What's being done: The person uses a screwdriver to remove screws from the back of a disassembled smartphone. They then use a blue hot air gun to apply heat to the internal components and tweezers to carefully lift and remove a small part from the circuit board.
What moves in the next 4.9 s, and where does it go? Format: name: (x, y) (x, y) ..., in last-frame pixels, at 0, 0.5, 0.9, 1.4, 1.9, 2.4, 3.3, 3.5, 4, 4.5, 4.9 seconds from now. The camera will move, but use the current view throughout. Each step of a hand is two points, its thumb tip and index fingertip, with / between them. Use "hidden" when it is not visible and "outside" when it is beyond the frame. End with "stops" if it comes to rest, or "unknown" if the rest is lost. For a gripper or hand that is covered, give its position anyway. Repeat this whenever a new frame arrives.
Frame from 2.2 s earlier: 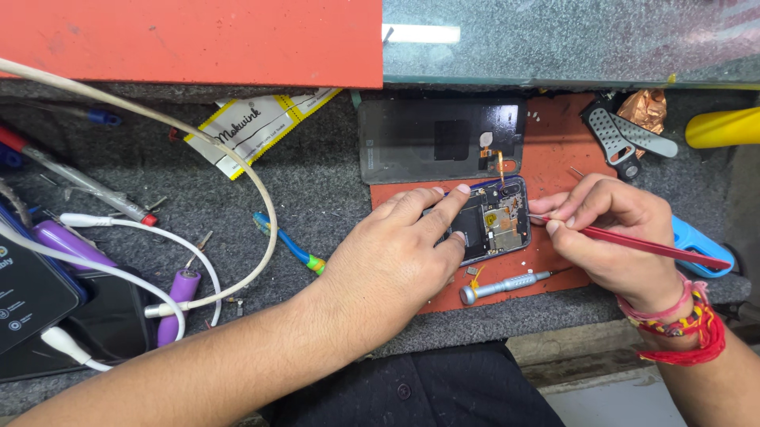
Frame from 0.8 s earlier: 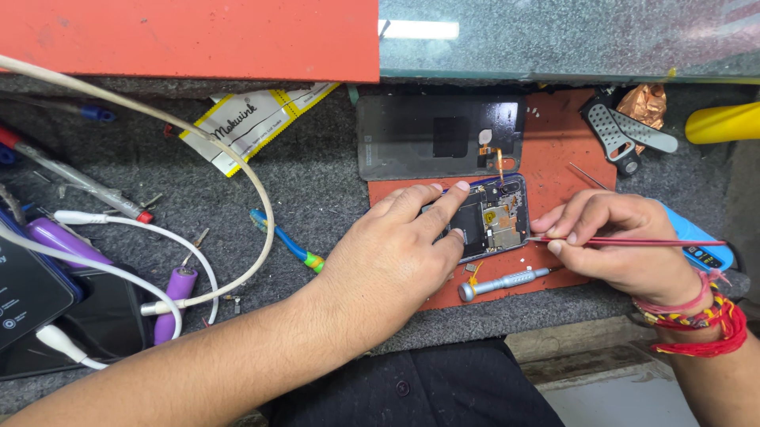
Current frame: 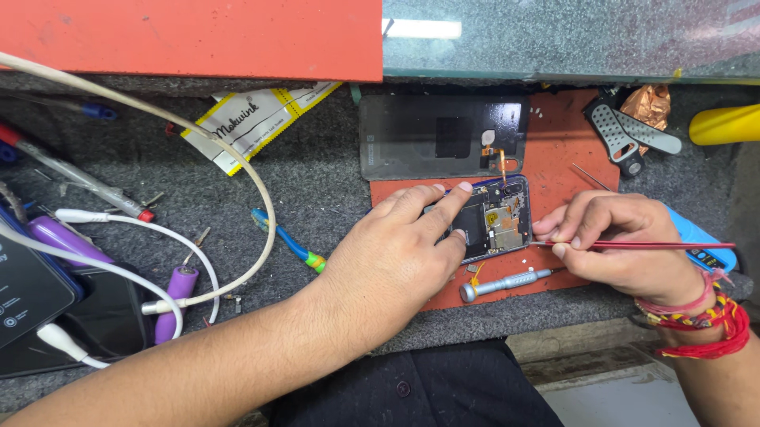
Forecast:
red tweezers: (636, 246) (637, 243) (635, 248) (638, 246) (649, 250) (563, 296) (560, 293) (548, 286) (619, 203) (578, 206) (578, 206)
silver precision screwdriver: (512, 282) (512, 282) (512, 282) (512, 282) (512, 282) (512, 282) (512, 282) (512, 282) (512, 282) (494, 289) (607, 256)
left hand: (440, 266)/(450, 239) (438, 265)/(447, 242) (437, 268)/(445, 243) (446, 268)/(447, 242) (442, 268)/(448, 243) (449, 273)/(450, 241) (447, 275)/(446, 245) (447, 273)/(448, 242) (445, 269)/(448, 240) (454, 274)/(444, 248) (449, 266)/(447, 245)
right hand: (561, 249)/(584, 254) (562, 250)/(584, 254) (559, 248)/(581, 255) (563, 247)/(584, 252) (580, 241)/(586, 243) (535, 268)/(532, 244) (551, 265)/(532, 240) (541, 265)/(543, 245) (593, 219)/(591, 214) (504, 310)/(499, 283) (592, 263)/(614, 246)

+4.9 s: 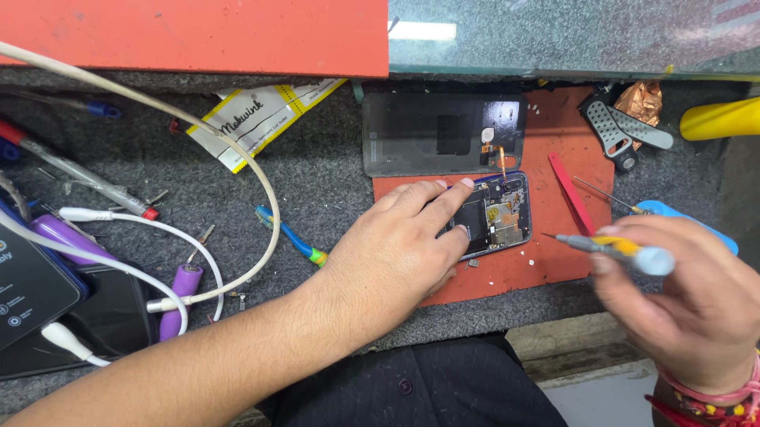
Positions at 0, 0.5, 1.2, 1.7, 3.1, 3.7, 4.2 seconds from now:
silver precision screwdriver: (606, 247) (611, 248) (614, 250) (614, 249) (586, 289) (579, 292) (572, 291)
left hand: (450, 262)/(447, 242) (453, 264)/(448, 243) (453, 266)/(449, 243) (452, 266)/(449, 243) (468, 284)/(476, 269) (464, 283)/(468, 268) (463, 280)/(466, 268)
right hand: (590, 256)/(611, 239) (602, 243)/(625, 237) (606, 249)/(633, 240) (608, 249)/(632, 241) (597, 285)/(619, 277) (587, 292)/(614, 278) (584, 293)/(611, 278)

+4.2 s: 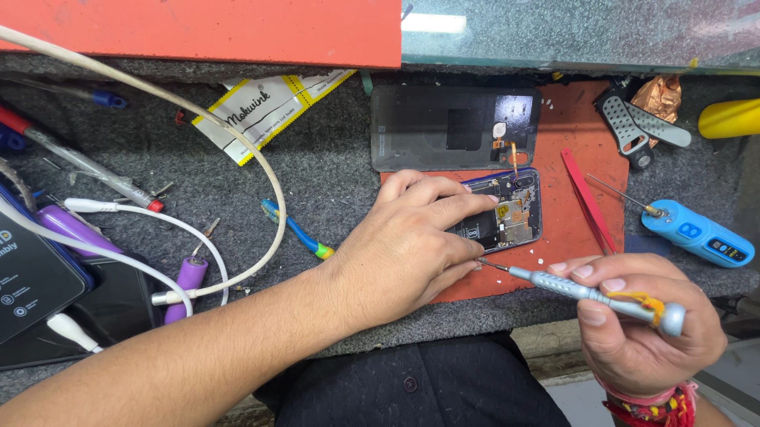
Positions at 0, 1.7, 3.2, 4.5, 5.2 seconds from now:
silver precision screwdriver: (582, 292) (630, 253) (611, 249) (614, 242) (514, 203)
left hand: (469, 278)/(472, 265) (465, 275)/(466, 253) (449, 240)/(483, 214) (412, 279)/(386, 198) (417, 282)/(412, 219)
right hand: (592, 294)/(621, 279) (623, 252)/(651, 245) (597, 248)/(628, 233) (601, 249)/(632, 217) (505, 215)/(520, 199)

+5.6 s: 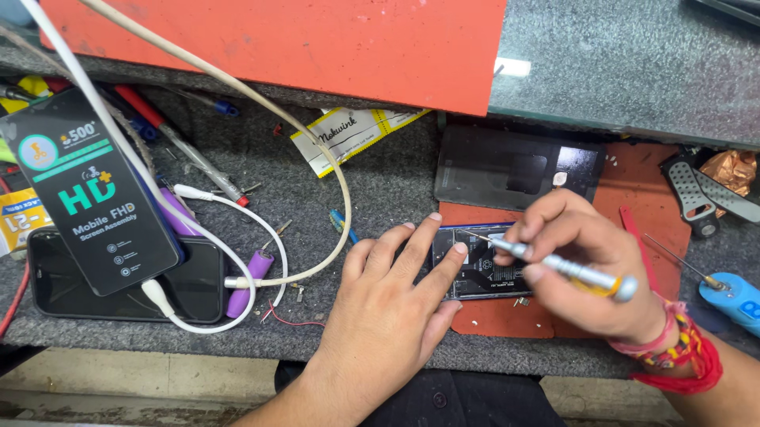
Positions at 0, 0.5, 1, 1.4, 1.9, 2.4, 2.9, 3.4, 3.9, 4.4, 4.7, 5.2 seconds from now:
silver precision screwdriver: (551, 261) (541, 266) (542, 272) (535, 271) (540, 273) (536, 273) (564, 276) (562, 277) (571, 275) (704, 255) (679, 260) (651, 250)
opened smartphone: (494, 261) (488, 262) (485, 263) (482, 264) (483, 264) (485, 264) (496, 261) (498, 259) (497, 260) (509, 256) stops
left hand: (453, 311)/(455, 250) (453, 312)/(458, 252) (454, 310)/(457, 250) (455, 309)/(458, 249) (455, 309)/(459, 248) (454, 310)/(456, 248) (456, 309)/(459, 247) (454, 307)/(457, 247) (454, 306)/(451, 235) (449, 303)/(440, 223) (441, 264)/(434, 217) (442, 242)/(435, 244)
right hand: (525, 269)/(536, 260) (509, 269)/(527, 265) (508, 268)/(533, 270) (503, 269)/(525, 269) (505, 270)/(529, 269) (499, 267)/(522, 268) (527, 265)/(552, 269) (520, 265)/(546, 269) (537, 258)/(559, 262) (663, 218)/(692, 231) (630, 219)/(661, 234) (605, 221)/(634, 232)

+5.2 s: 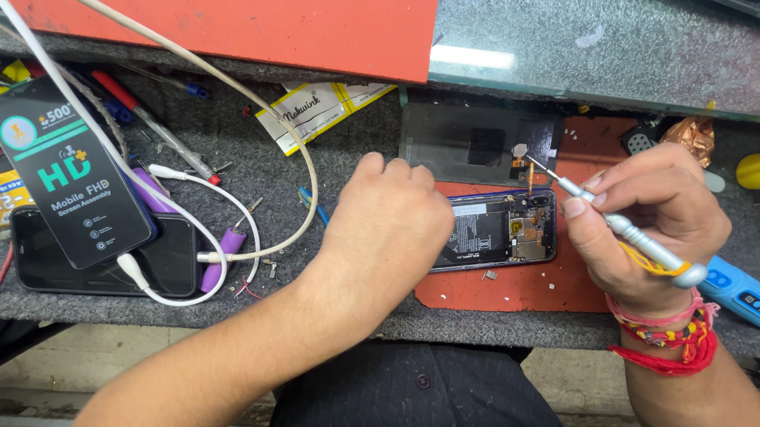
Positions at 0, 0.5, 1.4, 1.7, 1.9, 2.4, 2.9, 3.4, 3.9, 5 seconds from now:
silver precision screwdriver: (619, 224) (622, 222) (570, 247) (506, 281) (497, 283) (486, 283) (486, 282) (483, 281) (507, 276) (577, 287)
left hand: (418, 223)/(412, 225) (428, 220)/(415, 217) (378, 228)/(352, 238) (422, 290)/(408, 205) (419, 289)/(409, 201) (422, 287)/(414, 203) (420, 287)/(412, 203) (421, 286)/(413, 211) (410, 288)/(423, 267) (412, 287)/(409, 269)
right hand: (575, 198)/(602, 208) (577, 195)/(608, 203) (532, 235)/(555, 232) (485, 285)/(504, 280) (488, 292)/(506, 287) (484, 293)/(498, 288) (484, 292)/(500, 287) (483, 293)/(496, 286) (496, 284)/(520, 279) (540, 269)/(563, 270)

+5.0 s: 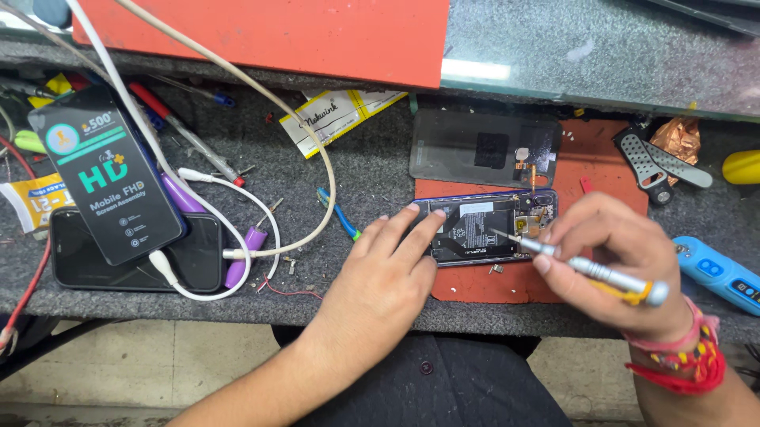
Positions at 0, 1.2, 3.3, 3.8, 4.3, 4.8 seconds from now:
silver precision screwdriver: (579, 264) (603, 292) (554, 284) stops
blue electric tool with metal rod: (720, 274) (720, 274) (658, 385) (604, 408) stops
left hand: (421, 284)/(417, 267) (420, 273)/(414, 268) (437, 416)/(433, 392) (515, 356)/(536, 267) (506, 354)/(525, 276) (509, 354)/(524, 277)
right hand: (543, 264)/(565, 263) (568, 288)/(575, 286) (646, 366)/(638, 328) (601, 380)/(586, 361) (588, 388)/(582, 363) (588, 381)/(586, 365)

